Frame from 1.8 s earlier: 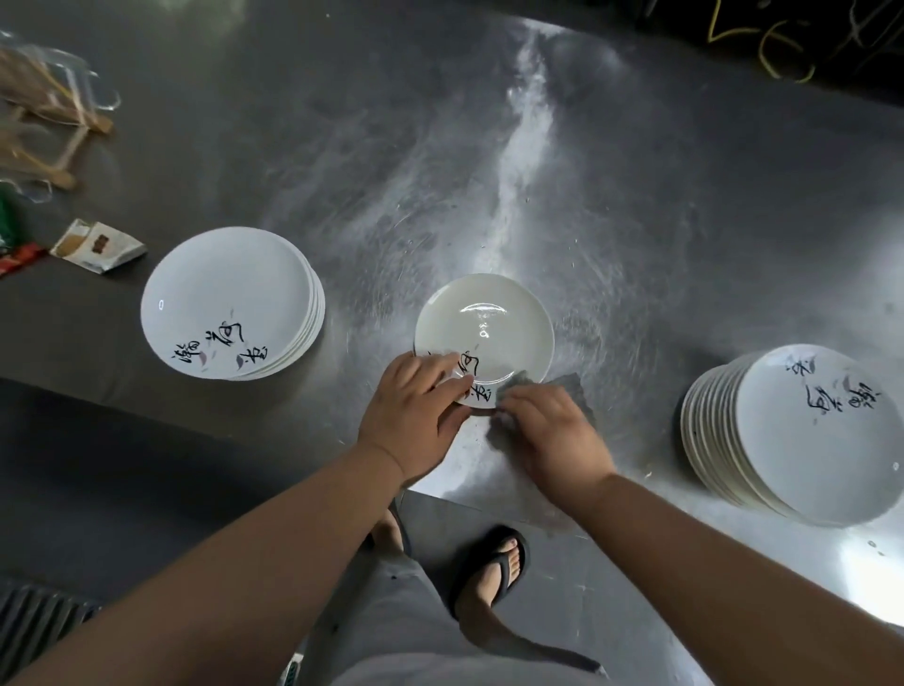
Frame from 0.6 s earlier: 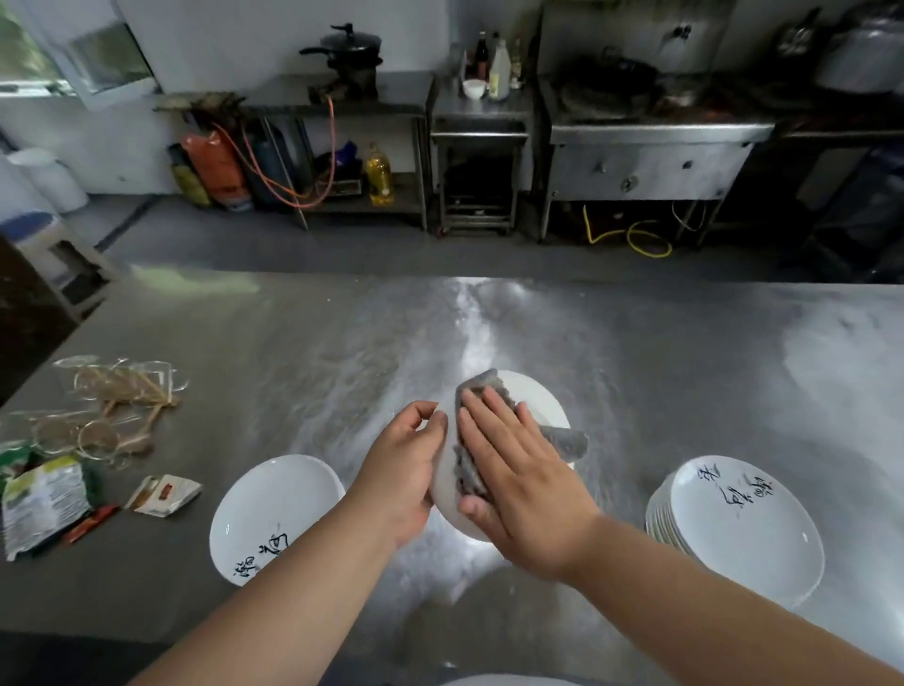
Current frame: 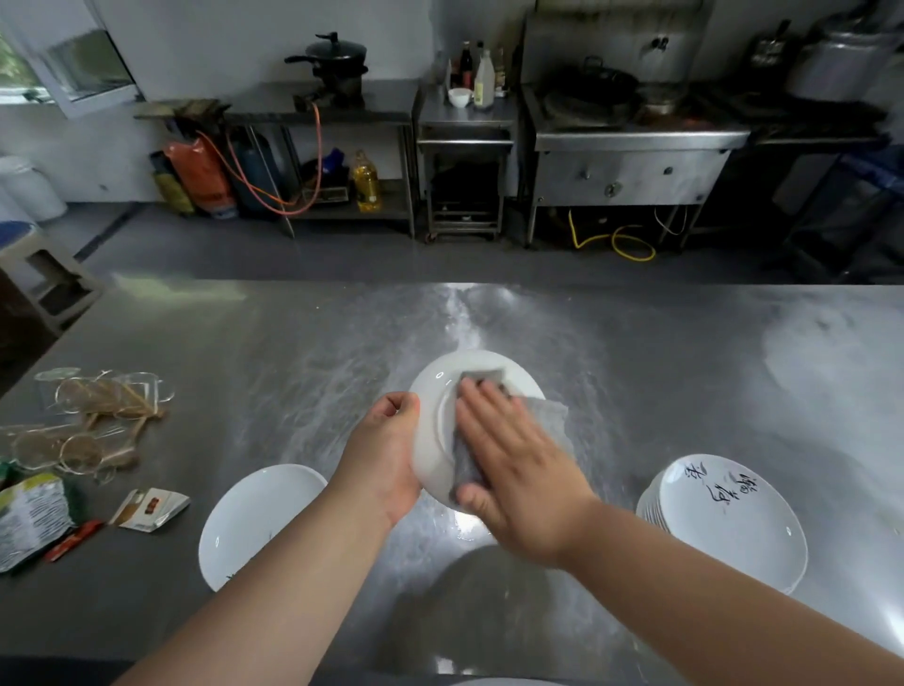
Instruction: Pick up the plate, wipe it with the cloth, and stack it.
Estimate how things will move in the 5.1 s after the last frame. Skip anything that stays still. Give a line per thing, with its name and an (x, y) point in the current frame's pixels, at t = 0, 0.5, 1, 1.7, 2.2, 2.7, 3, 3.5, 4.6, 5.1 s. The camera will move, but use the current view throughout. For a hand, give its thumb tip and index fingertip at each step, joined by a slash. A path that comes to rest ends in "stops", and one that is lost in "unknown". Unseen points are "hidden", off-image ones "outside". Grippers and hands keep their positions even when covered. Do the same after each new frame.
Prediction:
white plate with black calligraphy: (477, 430) (488, 410) (494, 413) (519, 449) (499, 413) (474, 379) (484, 368) (473, 399) (490, 394) (527, 369)
gray cloth: (506, 431) (498, 449) (547, 429) (527, 414) (532, 432) (530, 419) (542, 395) (533, 417) (530, 432) (579, 405)
left hand: (416, 399)/(422, 405) (419, 385)/(424, 390) (420, 388)/(436, 386) (463, 388)/(475, 403) (430, 371)/(435, 381) (403, 354)/(430, 346) (410, 362)/(447, 347) (430, 359)/(477, 362) (453, 369)/(488, 370) (496, 367)/(523, 351)
right hand: (452, 481)/(462, 401) (464, 503)/(458, 428) (518, 447)/(519, 392) (502, 391)/(496, 342) (536, 381)/(547, 320) (516, 426)/(547, 360) (535, 385)/(565, 324) (529, 403)/(543, 336) (515, 417)/(548, 355) (584, 357)/(609, 310)

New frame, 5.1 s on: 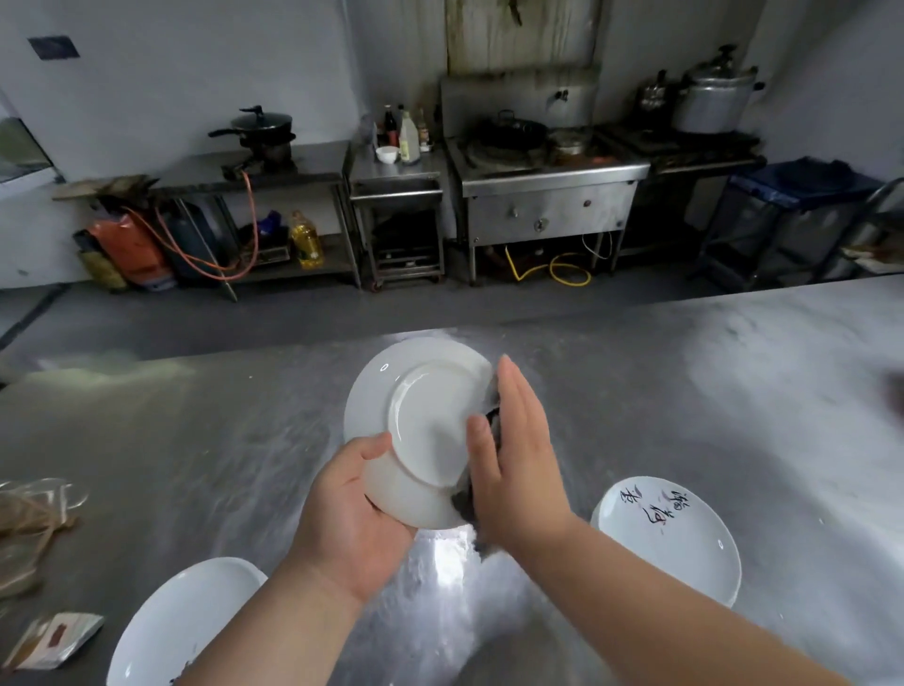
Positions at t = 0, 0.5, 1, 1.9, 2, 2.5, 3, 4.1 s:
white plate with black calligraphy: (425, 431) (454, 478) (517, 443) (708, 515) (711, 513) (668, 541) (667, 544) hidden
gray cloth: (482, 460) (508, 477) (560, 471) (820, 609) (820, 593) (763, 617) (761, 614) (292, 643)
left hand: (391, 436)/(423, 413) (403, 428)/(447, 431) (482, 430)/(528, 428) (643, 470)/(658, 493) (630, 455)/(668, 484) (608, 515)/(617, 522) (608, 511)/(599, 504) outside
right hand: (475, 413)/(502, 360) (495, 408)/(493, 420) (558, 450)/(555, 434) (783, 500)/(776, 547) (797, 494)/(781, 535) (731, 555)/(734, 538) (731, 560)/(753, 551) (235, 617)/(266, 591)

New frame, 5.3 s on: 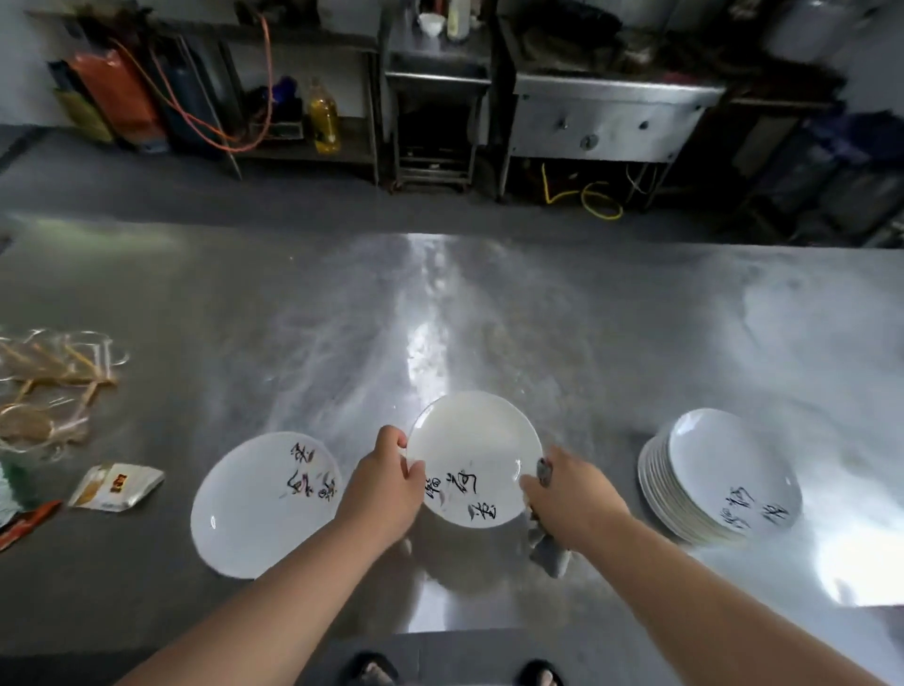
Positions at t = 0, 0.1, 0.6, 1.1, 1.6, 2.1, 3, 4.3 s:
white plate with black calligraphy: (475, 460) (503, 478) (523, 506) stops
gray cloth: (548, 537) (580, 563) (601, 582) (544, 515) (538, 514) (568, 495) (581, 504) (578, 489)
left hand: (415, 456)/(405, 448) (445, 473)/(435, 462) (481, 514)/(458, 493) (487, 531)/(462, 470) (489, 533)/(467, 473) (494, 535)/(474, 472) (490, 536)/(473, 477) (489, 530)/(462, 471)
right hand: (529, 475)/(543, 478) (556, 499)/(569, 504) (583, 516)/(597, 513) (503, 586)/(494, 512) (515, 579)/(497, 508) (539, 549)/(530, 481) (560, 562)/(548, 493) (538, 539)/(549, 473)

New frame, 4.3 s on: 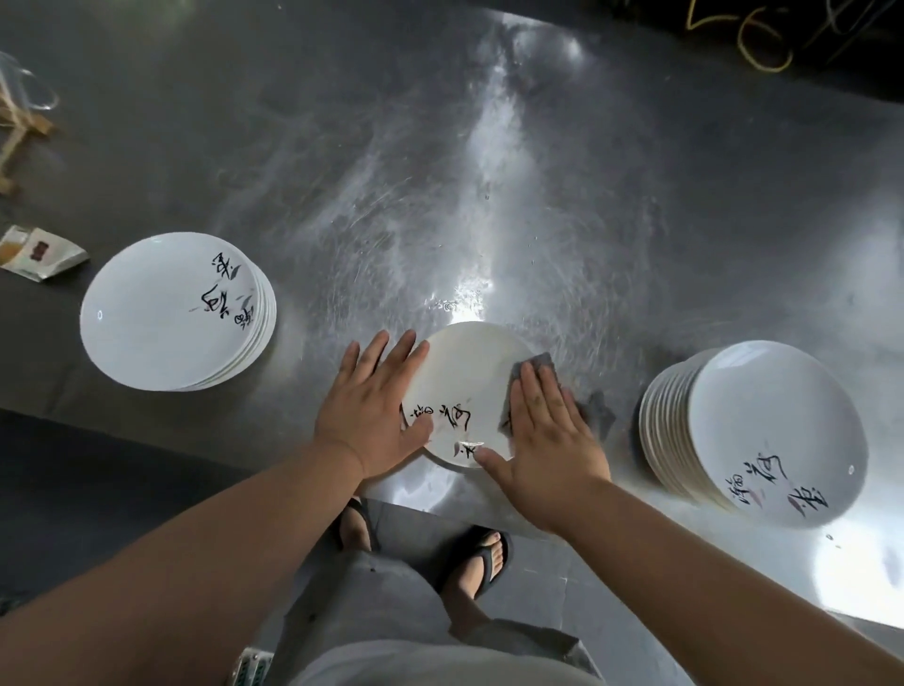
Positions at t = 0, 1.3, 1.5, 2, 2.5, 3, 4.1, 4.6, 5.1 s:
white plate with black calligraphy: (472, 395) (467, 395) (472, 400) (469, 382) (469, 382) (465, 377) (482, 278) (476, 243) (455, 239)
gray cloth: (551, 399) (534, 366) (539, 373) (539, 379) (533, 372) (534, 407) (545, 220) (500, 275) (490, 286)
left hand: (429, 413)/(418, 339) (431, 481)/(443, 434) (423, 406)/(433, 346) (430, 406)/(423, 348) (441, 450)/(436, 405) (426, 433)/(436, 401) (387, 242)/(395, 230) (349, 193)/(362, 178) (330, 181)/(340, 164)
right hand: (478, 440)/(523, 370) (452, 389)/(474, 324) (461, 406)/(482, 332) (478, 413)/(517, 352) (482, 407)/(516, 349) (469, 449)/(510, 378) (412, 373)/(498, 191) (357, 426)/(461, 227) (362, 453)/(465, 244)

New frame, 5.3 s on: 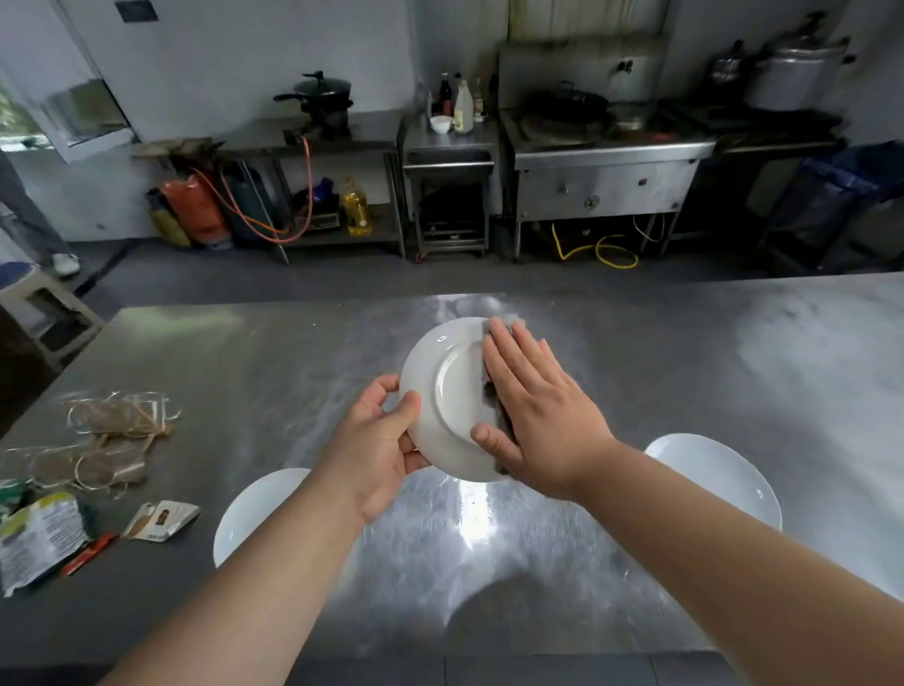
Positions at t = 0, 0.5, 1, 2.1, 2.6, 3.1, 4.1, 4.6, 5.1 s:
white plate with black calligraphy: (469, 399) (484, 412) (467, 380) (485, 331) (473, 359) (491, 328) (514, 360) (617, 426) (718, 451)
gray cloth: (496, 399) (513, 377) (516, 350) (551, 343) (528, 376) (533, 359) (564, 394) (739, 532) (853, 552)
left hand: (418, 391)/(420, 382) (431, 396)/(435, 386) (411, 372)/(415, 360) (443, 363)/(446, 331) (407, 326)/(440, 322) (428, 326)/(456, 312) (472, 348)/(508, 359) (590, 399)/(605, 393) (653, 388)/(673, 449)
right hand: (470, 425)/(489, 338) (444, 451)/(450, 347) (481, 389)/(506, 296) (523, 376)/(560, 305) (483, 428)/(532, 352) (506, 379)/(548, 320) (474, 455)/(503, 376) (711, 426)/(721, 469) (851, 446)/(806, 489)

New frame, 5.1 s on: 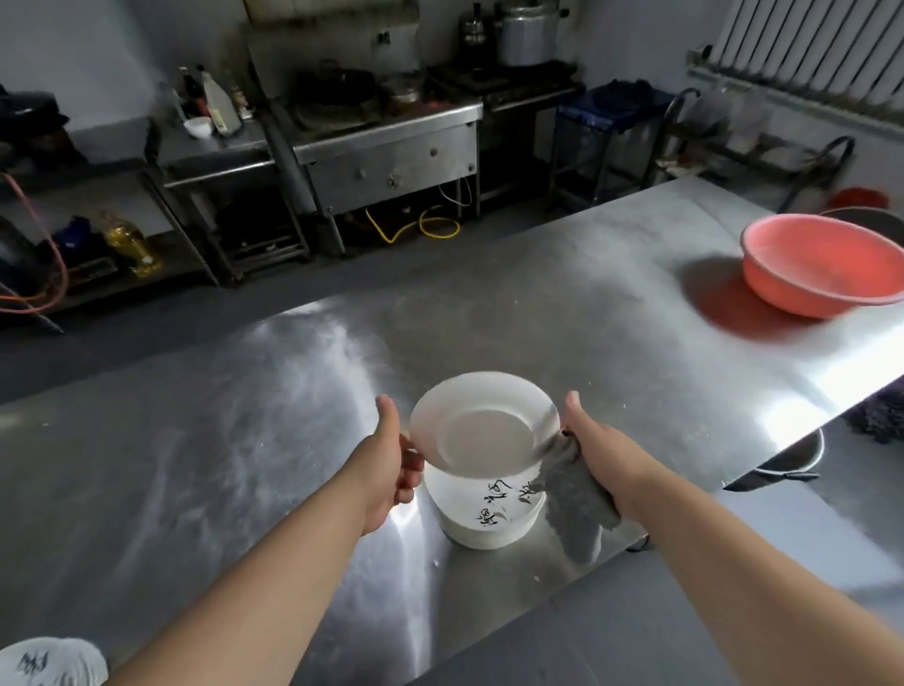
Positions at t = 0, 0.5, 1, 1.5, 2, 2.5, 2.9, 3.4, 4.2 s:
white plate with black calligraphy: (484, 426) (494, 472) (486, 465) (495, 458) stops
white plate with black calligraphy: (35, 670) (35, 670) (35, 670) (35, 670) (35, 670) outside (90, 663) (278, 593) (275, 602)
gray cloth: (576, 495) (579, 500) (557, 474) (400, 516) outside outside (166, 682) (356, 628) (279, 582)
left hand: (388, 397)/(426, 450) (438, 455)/(437, 447) (433, 446)/(425, 442) (260, 525)/(247, 525) outside outside outside (205, 624)/(183, 655) (261, 647)/(227, 599)
right hand: (556, 396)/(539, 446) (543, 454)/(547, 443) (537, 445)/(549, 437) (347, 479)/(367, 452) outside/(80, 641) (67, 665)/(95, 667) (142, 610)/(159, 621) (331, 561)/(345, 572) (265, 575)/(271, 542)

